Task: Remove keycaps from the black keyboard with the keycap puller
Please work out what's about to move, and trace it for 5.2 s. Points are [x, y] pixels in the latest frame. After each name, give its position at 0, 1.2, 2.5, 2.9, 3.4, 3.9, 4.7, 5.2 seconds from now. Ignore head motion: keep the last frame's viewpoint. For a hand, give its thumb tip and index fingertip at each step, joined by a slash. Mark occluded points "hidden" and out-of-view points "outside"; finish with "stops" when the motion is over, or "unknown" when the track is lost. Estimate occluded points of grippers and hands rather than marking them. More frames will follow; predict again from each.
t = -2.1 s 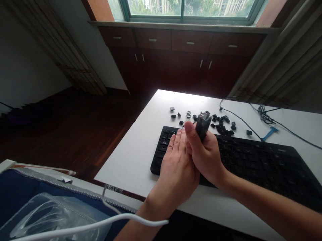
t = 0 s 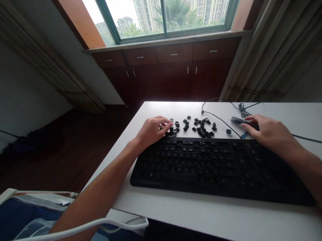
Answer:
left hand: [172, 124]/[173, 126] [167, 129]/[170, 128] [176, 145]/[180, 141] stops
right hand: [243, 124]/[245, 121] [208, 125]/[203, 118] [208, 121]/[209, 124] [212, 122]/[209, 120] [214, 127]/[210, 123] [214, 127]/[214, 127] [218, 119]/[210, 121] [217, 123]/[211, 120]

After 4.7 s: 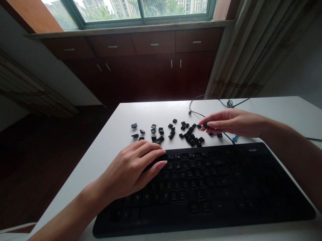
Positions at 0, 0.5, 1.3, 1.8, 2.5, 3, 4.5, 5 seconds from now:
black keycap: [206, 125] [207, 126] [179, 162] [175, 173] [187, 144] [168, 159] [164, 157] [164, 157]
left hand: [161, 163]/[167, 155] [161, 163]/[167, 155] [165, 166]/[171, 157] [172, 175]/[176, 172] [156, 153]/[162, 147] [154, 148]/[159, 146] [159, 160]/[161, 155] [159, 161]/[160, 157]
right hand: [209, 124]/[199, 126] [209, 130]/[201, 126] [183, 167]/[182, 161] [182, 178]/[174, 172] [194, 149]/[189, 147] [176, 161]/[171, 163] [236, 128]/[240, 127] unknown

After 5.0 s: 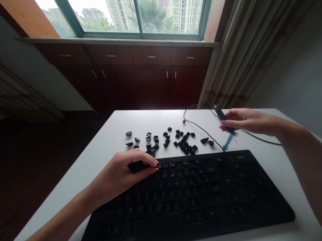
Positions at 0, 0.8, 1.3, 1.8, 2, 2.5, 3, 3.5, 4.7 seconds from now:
black keycap puller: [221, 134] [210, 129] [208, 141] [194, 140] [168, 141] [157, 147] [171, 163] [168, 165] [158, 156]

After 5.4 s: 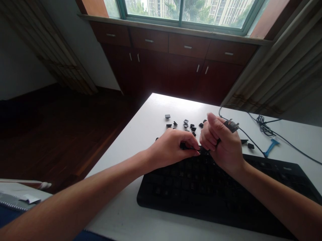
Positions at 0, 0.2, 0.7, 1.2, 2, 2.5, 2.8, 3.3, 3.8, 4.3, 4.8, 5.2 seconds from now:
black keycap puller: [223, 133] [224, 134] [221, 138] [218, 139] [220, 140] [222, 139] [220, 143] [217, 144] [217, 143] [218, 142] [221, 142] [224, 144]
left hand: [199, 154]/[200, 151] [199, 154]/[201, 152] [194, 148]/[197, 146] [191, 147]/[196, 147] [200, 157]/[203, 150] [201, 154]/[201, 151] [199, 154]/[201, 153] [196, 153]/[200, 151] [202, 155]/[201, 151] stops
right hand: [208, 115]/[215, 137] [209, 117]/[213, 139] [205, 124]/[208, 144] [200, 127]/[203, 147] [215, 117]/[217, 138] [227, 104]/[234, 136] [212, 118]/[225, 147] [210, 117]/[221, 147] [214, 116]/[226, 145] [223, 108]/[238, 137] [224, 107]/[236, 137] [221, 108]/[232, 138]

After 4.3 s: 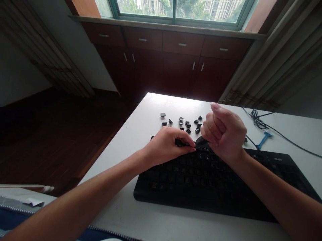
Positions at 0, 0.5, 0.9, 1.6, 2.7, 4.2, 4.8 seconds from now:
black keycap puller: [207, 137] [210, 137] [213, 138] [212, 128] [260, 127] [243, 128] [244, 129]
black keycap: hidden hidden hidden hidden [245, 133] [232, 132] [232, 133]
left hand: [196, 150]/[199, 147] [195, 149]/[197, 147] [194, 149]/[198, 147] [193, 154]/[200, 144] [188, 142]/[192, 137] [208, 132]/[212, 132] [209, 136]/[210, 130]
right hand: [211, 104]/[226, 131] [212, 103]/[224, 131] [209, 104]/[221, 133] [193, 112]/[201, 138] [239, 106]/[257, 122] [232, 135]/[230, 131] [230, 137]/[229, 133]

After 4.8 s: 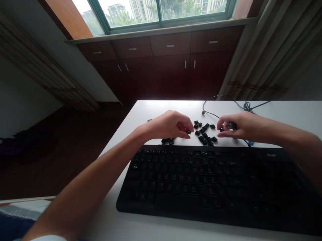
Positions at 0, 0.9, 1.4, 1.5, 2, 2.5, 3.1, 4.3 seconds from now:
black keycap puller: [232, 126] [233, 127] [233, 125] [233, 125] [231, 125] [232, 128] [232, 128] [239, 122]
left hand: [191, 139]/[194, 132] [192, 142]/[196, 140] [193, 143]/[197, 137] [190, 143]/[194, 136] [183, 137]/[188, 134] [183, 136]/[187, 134] [184, 134]/[188, 132] [180, 127]/[185, 128]
right hand: [218, 136]/[219, 131] [219, 138]/[220, 135] [218, 134]/[221, 132] [219, 135]/[221, 132] [218, 137]/[217, 131] [221, 138]/[215, 134] [221, 139]/[218, 134] [226, 127]/[225, 126]

